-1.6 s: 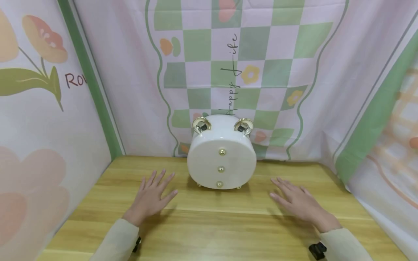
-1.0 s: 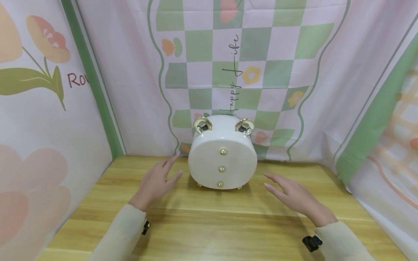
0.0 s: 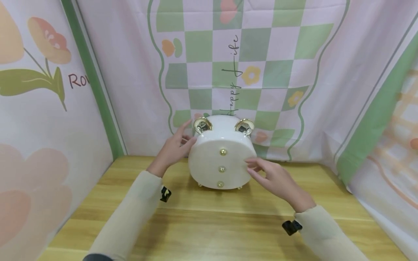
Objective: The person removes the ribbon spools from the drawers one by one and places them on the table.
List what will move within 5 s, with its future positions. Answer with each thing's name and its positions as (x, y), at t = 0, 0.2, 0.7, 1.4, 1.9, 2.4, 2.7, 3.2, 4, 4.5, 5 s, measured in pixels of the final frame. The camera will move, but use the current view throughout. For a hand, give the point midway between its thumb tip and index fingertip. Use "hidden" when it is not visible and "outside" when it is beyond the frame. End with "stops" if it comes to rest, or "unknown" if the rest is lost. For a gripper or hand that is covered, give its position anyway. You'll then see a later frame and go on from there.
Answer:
white arched top drawer with gold knob: (223, 151) (223, 151) (223, 151) (223, 151) (223, 151) (223, 154) (223, 156) (223, 160) (223, 167) (223, 171) (224, 172)
left hand: (204, 128) (206, 125) (211, 124) stops
right hand: (255, 166) (250, 163) (241, 156) (233, 151) (232, 152) (232, 157) (232, 160) (233, 168) (234, 181) (235, 189) (236, 191)

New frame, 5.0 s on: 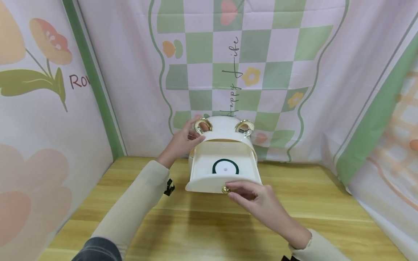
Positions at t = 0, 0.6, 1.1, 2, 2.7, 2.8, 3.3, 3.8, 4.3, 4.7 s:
dark green ribbon spool: (225, 169) (225, 169) (225, 169) (226, 170) (226, 170) (226, 170) (244, 162) (273, 160) (283, 170) (279, 182)
right hand: (236, 192) (252, 171) (244, 163) (234, 168) (232, 169) (232, 168) (250, 161) (279, 160) (290, 169) (286, 181)

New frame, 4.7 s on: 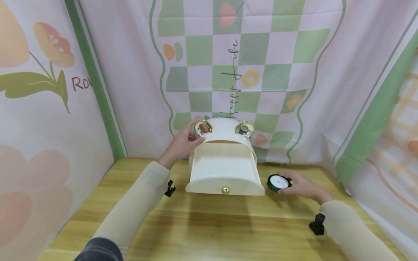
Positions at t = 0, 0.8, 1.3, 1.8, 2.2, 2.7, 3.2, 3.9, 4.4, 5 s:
white arched top drawer with gold knob: (225, 173) (225, 173) (225, 173) (225, 173) (225, 173) (225, 173) (225, 173) (224, 172) (223, 167) (222, 161)
right hand: (286, 182) (284, 187) (284, 177) (282, 163) (277, 162) (258, 177) (239, 191) (233, 190) (233, 181) (231, 168)

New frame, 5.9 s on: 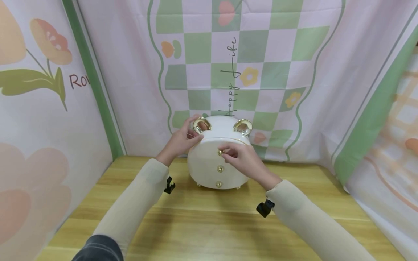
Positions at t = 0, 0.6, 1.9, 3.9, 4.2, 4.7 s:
white rectangular middle drawer with gold knob: (220, 169) (220, 169) (220, 169) (222, 182) (222, 184) (223, 188)
right hand: (228, 153) (232, 155) (228, 169) (228, 196) (228, 200) (229, 206)

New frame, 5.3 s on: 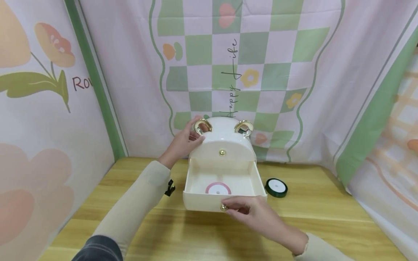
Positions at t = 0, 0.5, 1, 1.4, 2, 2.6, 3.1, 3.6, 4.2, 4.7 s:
pink ribbon spool: (218, 191) (218, 191) (218, 191) (218, 191) (218, 190) (218, 190) (223, 184) (240, 174) (270, 164) (290, 168)
right hand: (232, 207) (242, 195) (236, 182) (231, 185) (227, 190) (225, 190) (230, 186) (246, 175) (276, 166) (297, 169)

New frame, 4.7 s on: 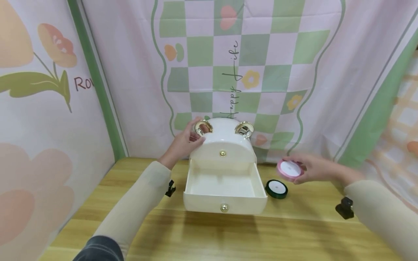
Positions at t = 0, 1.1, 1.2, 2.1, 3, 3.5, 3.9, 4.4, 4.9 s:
pink ribbon spool: (290, 170) (301, 191) stops
right hand: (297, 170) (310, 191) (310, 192) (307, 190) (296, 177) (283, 174) (263, 183) (245, 202) (234, 210)

